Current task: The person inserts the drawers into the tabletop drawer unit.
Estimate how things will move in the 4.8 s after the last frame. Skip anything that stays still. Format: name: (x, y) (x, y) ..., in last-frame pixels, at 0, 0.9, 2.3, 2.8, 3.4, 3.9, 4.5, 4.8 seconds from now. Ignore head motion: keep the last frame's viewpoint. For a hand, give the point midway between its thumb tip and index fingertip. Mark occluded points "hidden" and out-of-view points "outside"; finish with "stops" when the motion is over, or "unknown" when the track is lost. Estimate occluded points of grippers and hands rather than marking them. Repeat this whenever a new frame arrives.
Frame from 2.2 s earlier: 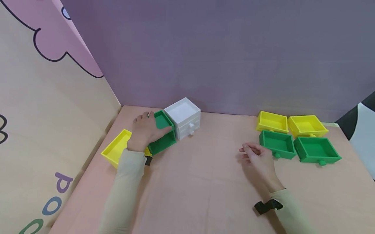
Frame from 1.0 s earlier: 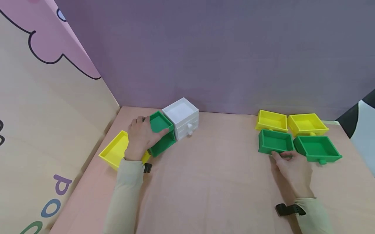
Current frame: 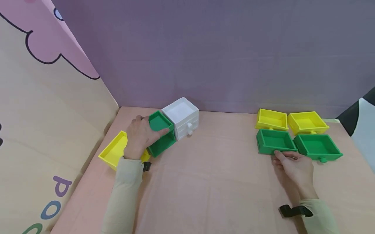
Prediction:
green plastic drawer: (276, 142) (257, 145) (230, 152) (220, 154) (204, 157) (196, 156) (185, 154) (179, 154)
right hand: (280, 152) (268, 154) (244, 160) (236, 160) (221, 163) (213, 161) (202, 158) (196, 158)

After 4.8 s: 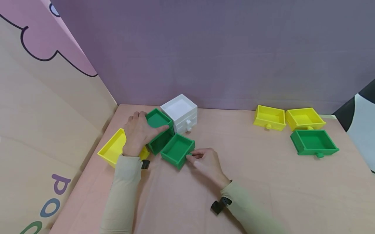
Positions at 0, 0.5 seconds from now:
green plastic drawer: (178, 151) (171, 147)
right hand: (195, 155) (186, 154)

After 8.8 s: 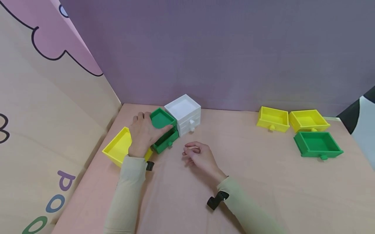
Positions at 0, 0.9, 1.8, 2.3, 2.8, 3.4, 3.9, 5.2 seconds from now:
right hand: (192, 147) (218, 147) (261, 145) (281, 147) (309, 149) (331, 156) (328, 155) (325, 155)

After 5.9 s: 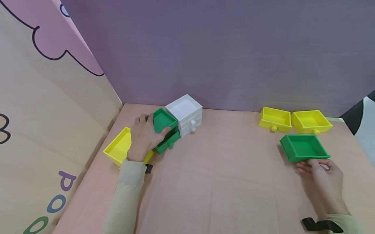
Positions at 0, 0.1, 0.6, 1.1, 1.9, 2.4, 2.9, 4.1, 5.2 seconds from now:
green plastic drawer: (304, 148) (302, 148) (295, 149) (283, 149) (268, 149) (251, 149) (237, 150) (209, 151) (190, 150)
right hand: (313, 158) (312, 158) (306, 158) (294, 159) (279, 157) (265, 156) (250, 156) (225, 160) (206, 159)

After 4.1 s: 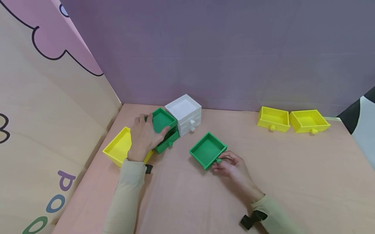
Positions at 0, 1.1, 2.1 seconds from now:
green plastic drawer: (208, 150) (189, 149) (176, 144)
right hand: (224, 159) (206, 158) (191, 153)

